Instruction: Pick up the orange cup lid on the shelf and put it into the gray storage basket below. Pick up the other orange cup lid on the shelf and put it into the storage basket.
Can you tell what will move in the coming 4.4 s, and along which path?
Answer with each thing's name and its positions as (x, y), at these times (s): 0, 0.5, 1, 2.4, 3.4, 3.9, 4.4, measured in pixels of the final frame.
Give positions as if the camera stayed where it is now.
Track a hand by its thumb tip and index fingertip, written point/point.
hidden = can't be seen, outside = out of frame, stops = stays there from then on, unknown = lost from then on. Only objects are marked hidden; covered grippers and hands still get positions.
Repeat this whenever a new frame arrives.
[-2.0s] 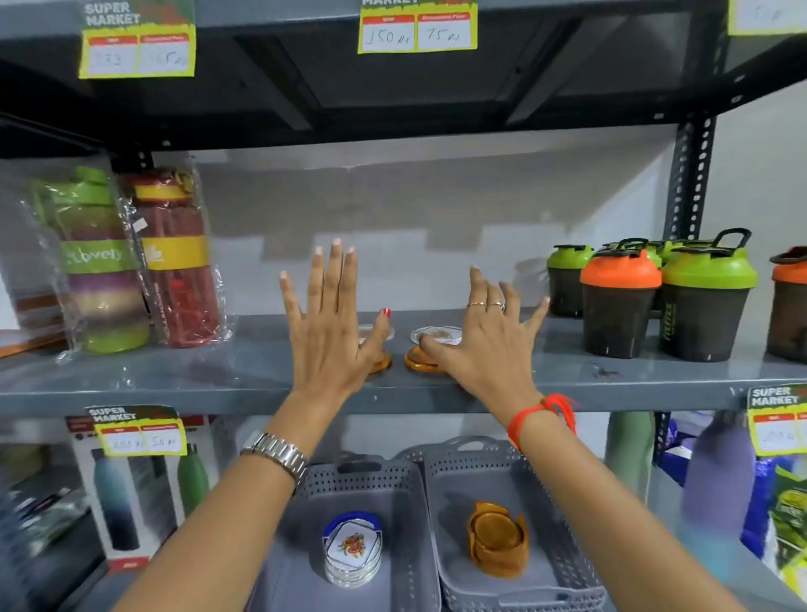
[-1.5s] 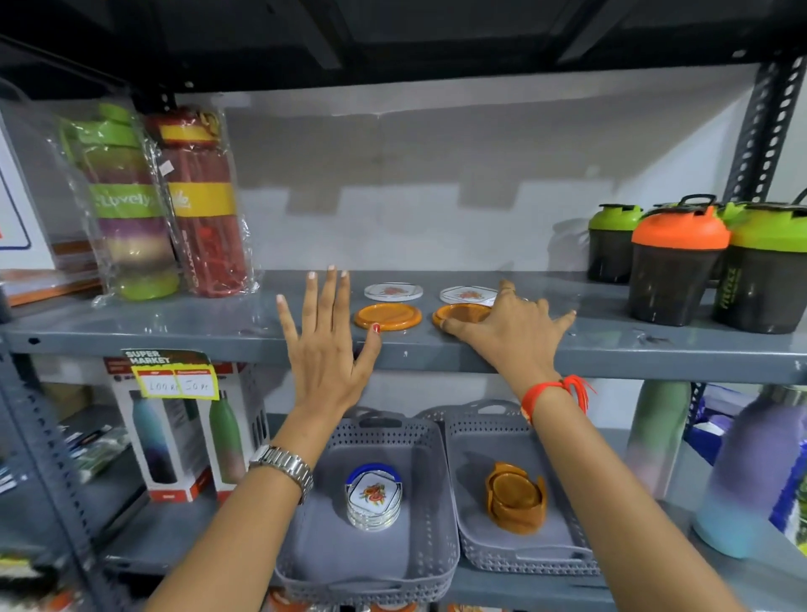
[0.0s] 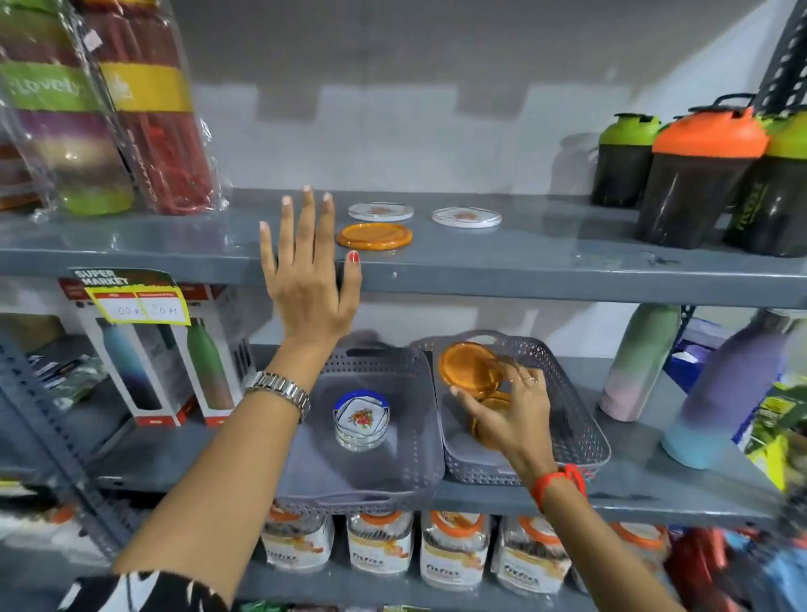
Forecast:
orange round cup lid: (469, 370) (491, 408) (489, 400) (489, 400) hidden hidden hidden
orange round cup lid: (375, 236) (375, 236) (375, 236) (437, 74) (489, 390) (491, 404) (496, 408)
right hand: (455, 390)/(481, 368) (483, 412)/(510, 417) (481, 376)/(495, 368) (387, 128)/(535, 21) (469, 392)/(503, 393) (477, 401)/(507, 406) (526, 312)/(534, 310)

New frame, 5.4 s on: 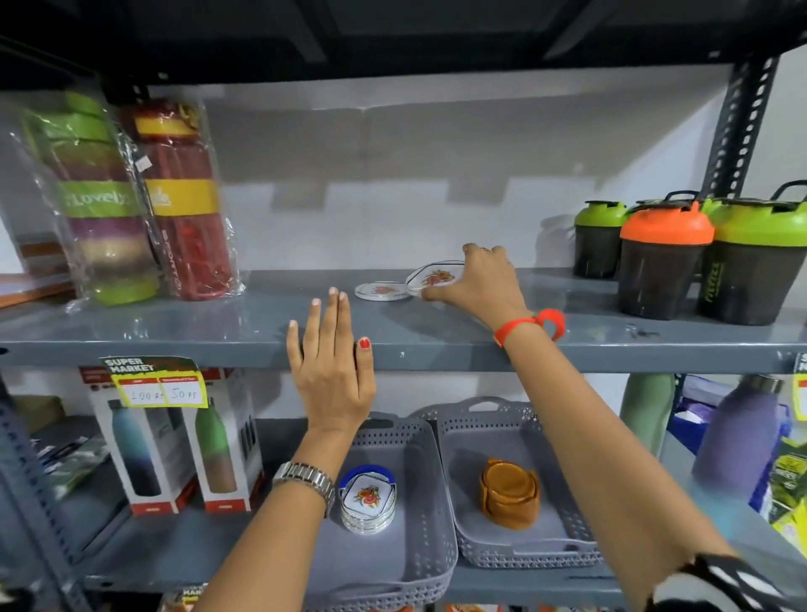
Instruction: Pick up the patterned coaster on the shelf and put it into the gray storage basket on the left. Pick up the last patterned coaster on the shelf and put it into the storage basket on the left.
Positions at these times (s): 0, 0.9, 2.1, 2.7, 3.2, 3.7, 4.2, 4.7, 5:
white floral patterned coaster: (436, 278) (403, 360) (361, 488) stops
white floral patterned coaster: (382, 291) (382, 291) (382, 291) (382, 291) (378, 292) (375, 291) (392, 207) (401, 227) (394, 382)
left hand: (358, 327)/(338, 292) (340, 328)/(314, 286) (336, 333)/(318, 292) (335, 332)/(313, 293) (334, 335)/(311, 294) (334, 335)/(311, 294) (334, 334)/(313, 294) (333, 332)/(314, 295) (328, 329)/(311, 295)
right hand: (421, 287)/(464, 266) (400, 412)/(442, 325) (343, 507)/(386, 466) (407, 385)/(416, 389) (367, 284)/(402, 265) (363, 294)/(404, 282) (388, 246)/(431, 198) (398, 289)/(455, 233) (402, 433)/(447, 373)

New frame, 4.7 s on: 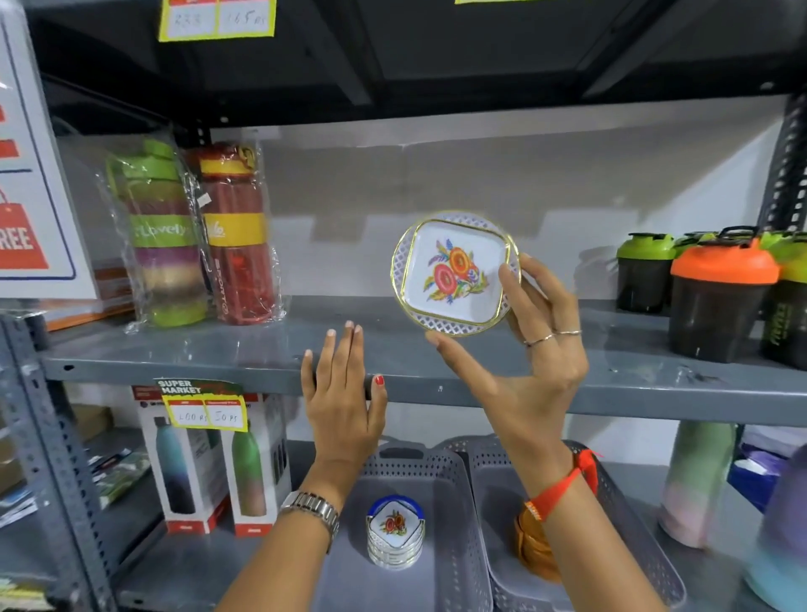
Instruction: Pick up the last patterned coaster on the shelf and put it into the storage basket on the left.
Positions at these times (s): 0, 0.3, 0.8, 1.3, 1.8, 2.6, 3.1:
white floral patterned coaster: (454, 273) (442, 427) (392, 544) (387, 527) (383, 516) (391, 514) (391, 514)
right hand: (442, 328)/(500, 272) (443, 475)/(489, 414) (376, 557)/(402, 539) (373, 557)/(421, 515) (386, 570)/(390, 510) (459, 473)/(486, 448) (514, 522)/(532, 524)

